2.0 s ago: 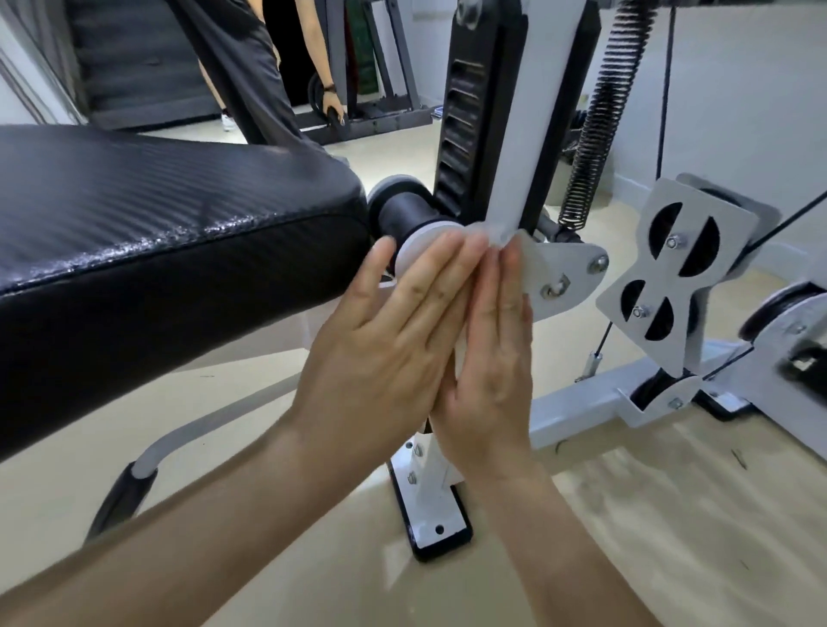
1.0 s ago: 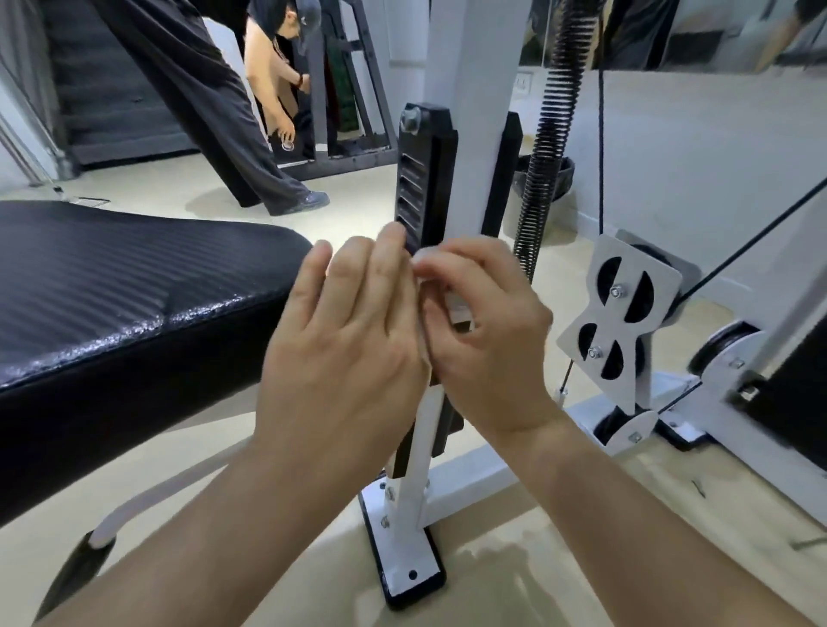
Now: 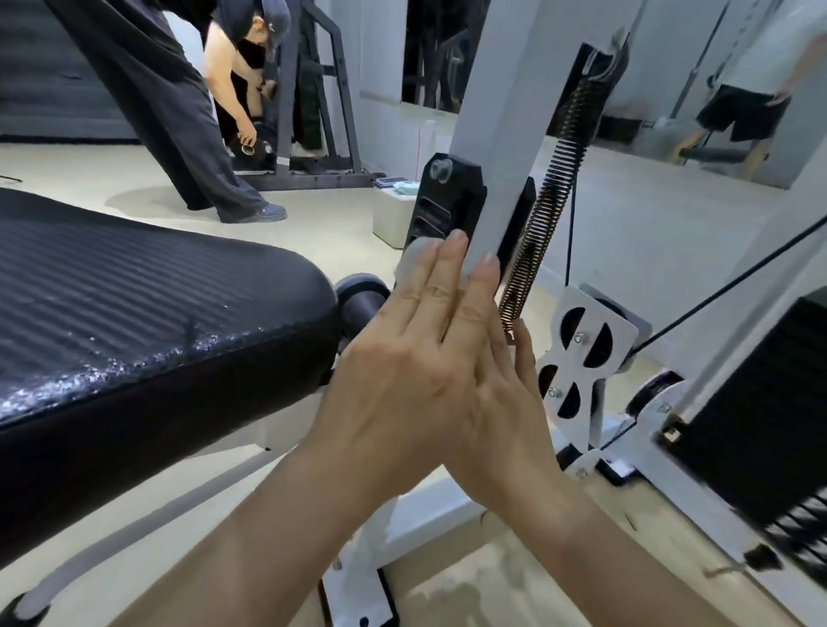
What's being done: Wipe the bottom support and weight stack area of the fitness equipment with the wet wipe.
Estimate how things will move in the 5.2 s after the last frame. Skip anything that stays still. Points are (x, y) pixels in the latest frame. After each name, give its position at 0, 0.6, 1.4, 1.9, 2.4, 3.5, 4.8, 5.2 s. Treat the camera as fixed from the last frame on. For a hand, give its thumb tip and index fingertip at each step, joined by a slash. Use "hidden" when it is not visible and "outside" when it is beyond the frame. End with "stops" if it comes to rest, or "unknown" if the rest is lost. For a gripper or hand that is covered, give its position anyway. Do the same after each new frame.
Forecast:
white wet wipe: (416, 256) (501, 183) (469, 317) (454, 376) (498, 360) hidden (444, 465) (517, 440)
left hand: (463, 319)/(471, 248) (485, 281)/(501, 187) (457, 347)/(467, 349) (430, 440)/(493, 409) (451, 411)/(471, 390) (448, 484)/(479, 462) (450, 531)/(451, 483) (527, 487)/(520, 444)
right hand: (423, 374)/(456, 286) (475, 305)/(493, 224) (471, 353)/(463, 319) (466, 400)/(468, 380) (519, 368)/(513, 355) (470, 484)/(458, 480) (471, 473)/(447, 444) (544, 518)/(528, 489)

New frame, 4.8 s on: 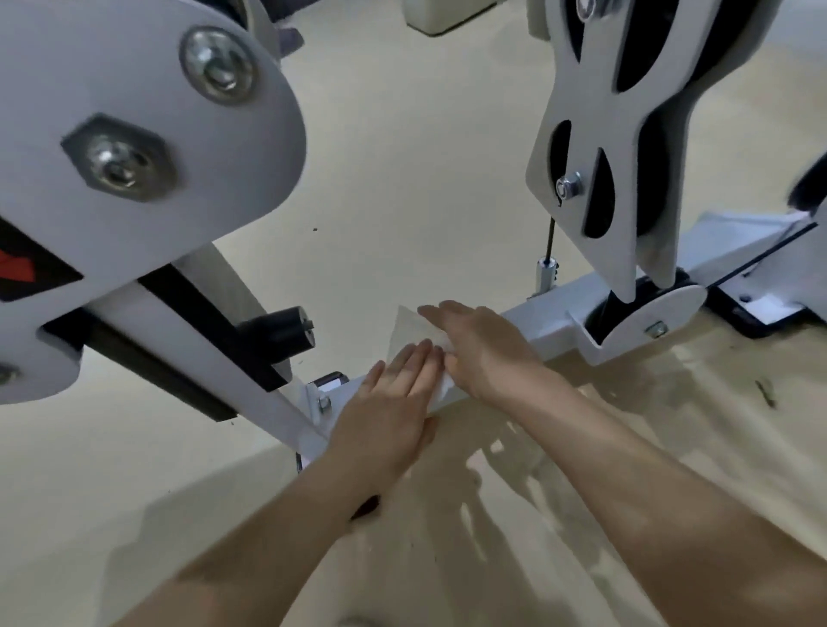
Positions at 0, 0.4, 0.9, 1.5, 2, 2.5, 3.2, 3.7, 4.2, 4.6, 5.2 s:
white wet wipe: (416, 332) (546, 285) (533, 289) (477, 305) (551, 319) (644, 310) (677, 312) (696, 331) (540, 312) (589, 365) (655, 240)
left hand: (425, 416)/(431, 355) (558, 354)/(552, 292) (540, 362)/(540, 307) (477, 381)/(470, 323) (556, 365)/(563, 343) (603, 366)/(623, 358) (553, 398)/(590, 363) (587, 370)/(597, 325) (520, 373)/(526, 335) (574, 388)/(584, 404) (670, 382)/(672, 358)
right hand: (455, 341)/(422, 304) (570, 402)/(552, 360) (580, 414)/(555, 380) (540, 435)/(523, 416) (559, 362)/(544, 352) (638, 346)/(649, 296) (611, 350)/(667, 294) (627, 354)/(653, 322) (525, 363)/(525, 306) (591, 392)/(588, 340) (673, 236)/(647, 246)

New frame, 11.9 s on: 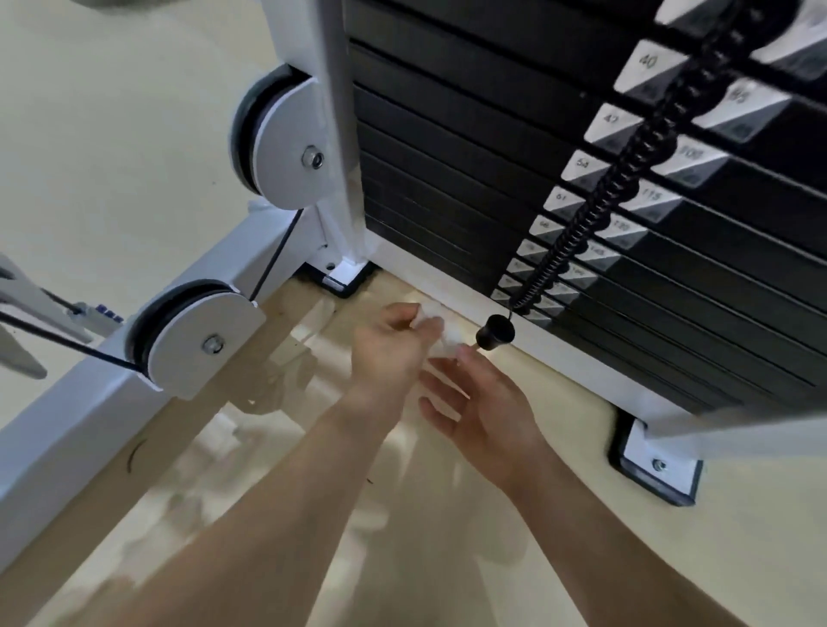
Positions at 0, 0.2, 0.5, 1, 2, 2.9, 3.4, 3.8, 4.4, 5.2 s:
white wet wipe: (442, 331) (441, 366) (464, 401) (409, 363) (448, 303) (430, 327) (468, 304) (535, 344) (574, 372) (625, 409)
left hand: (439, 329)/(435, 326) (440, 373)/(432, 366) (450, 393)/(406, 415) (384, 353)/(376, 330) (455, 292)/(449, 294) (431, 345)/(430, 342) (473, 305)/(461, 308) (525, 361)/(542, 355) (566, 420)/(603, 381) (649, 467)/(657, 431)

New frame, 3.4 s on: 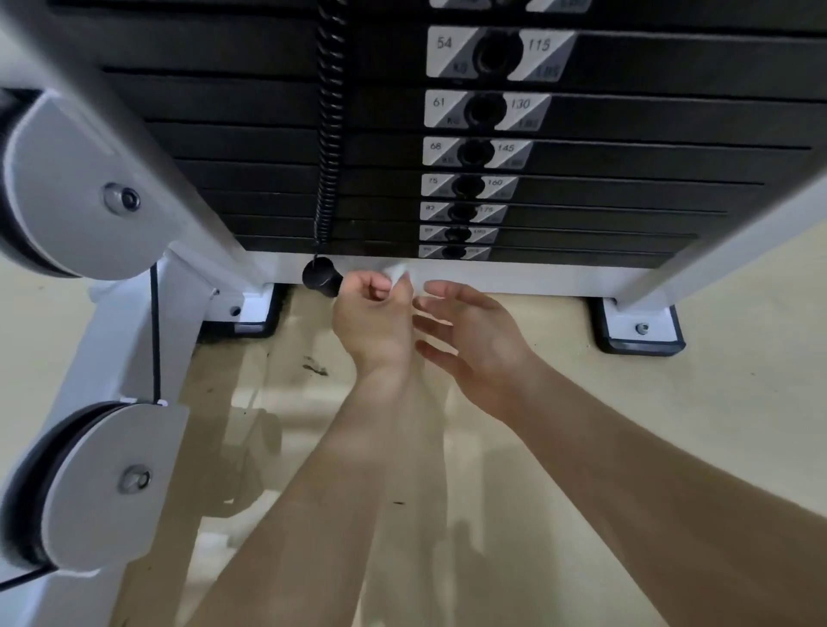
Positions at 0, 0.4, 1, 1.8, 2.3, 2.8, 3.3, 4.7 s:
white wet wipe: (398, 274) (482, 278) (529, 285) (589, 294) (590, 298) (682, 296) (722, 317) (697, 291)
left hand: (404, 273)/(393, 282) (481, 301)/(494, 286) (546, 335)/(559, 280) (634, 335)/(624, 299) (631, 346)/(626, 308) (706, 321)/(735, 286) (684, 313)/(700, 310) (678, 312)/(681, 271)
right hand: (425, 302)/(417, 287) (493, 313)/(487, 276) (551, 294)/(553, 292) (628, 304)/(629, 299) (723, 352)/(655, 342) (675, 302)/(661, 323) (755, 322)/(751, 307) (710, 304)/(695, 273)

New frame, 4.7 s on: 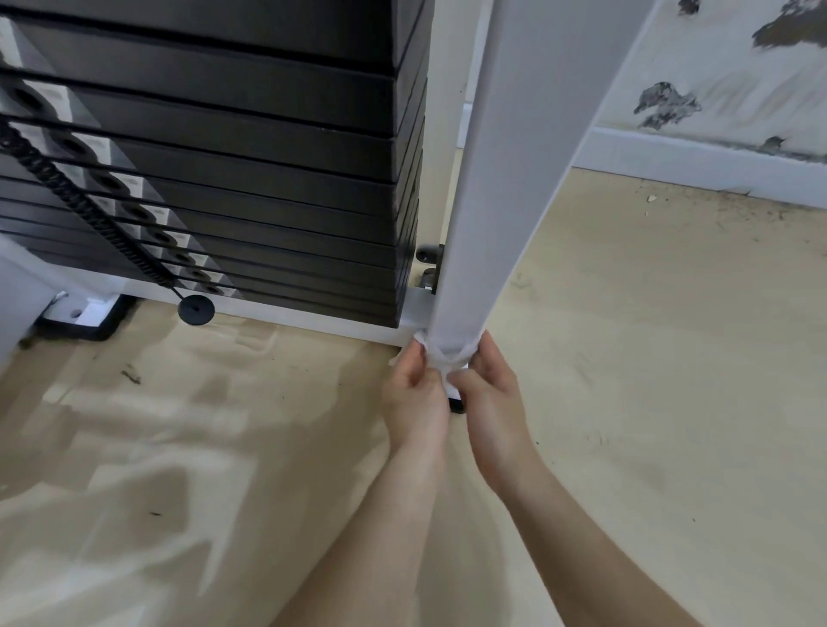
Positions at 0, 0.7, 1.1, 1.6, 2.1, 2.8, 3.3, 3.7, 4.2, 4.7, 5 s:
white wet wipe: (447, 353) (477, 317) (500, 289) (430, 251) (419, 277) (456, 330) (476, 308) (474, 290) (443, 375) (456, 376) (457, 364)
left hand: (439, 370)/(445, 333) (446, 408)/(450, 320) (448, 390)/(441, 279) (428, 403)/(425, 305) (437, 370)/(443, 280) (471, 325)/(445, 284) (467, 312)/(448, 263) (453, 329)/(447, 250) (418, 412)/(421, 363) (435, 412)/(434, 356) (411, 418)/(424, 357)
right hand: (443, 366)/(439, 336) (423, 329)/(465, 292) (492, 352)/(496, 276) (458, 333)/(441, 293) (466, 326)/(460, 321) (473, 339)/(454, 334) (463, 314)/(462, 304) (471, 316)/(471, 306) (481, 410)/(482, 392) (450, 424)/(482, 379) (449, 422)/(463, 384)

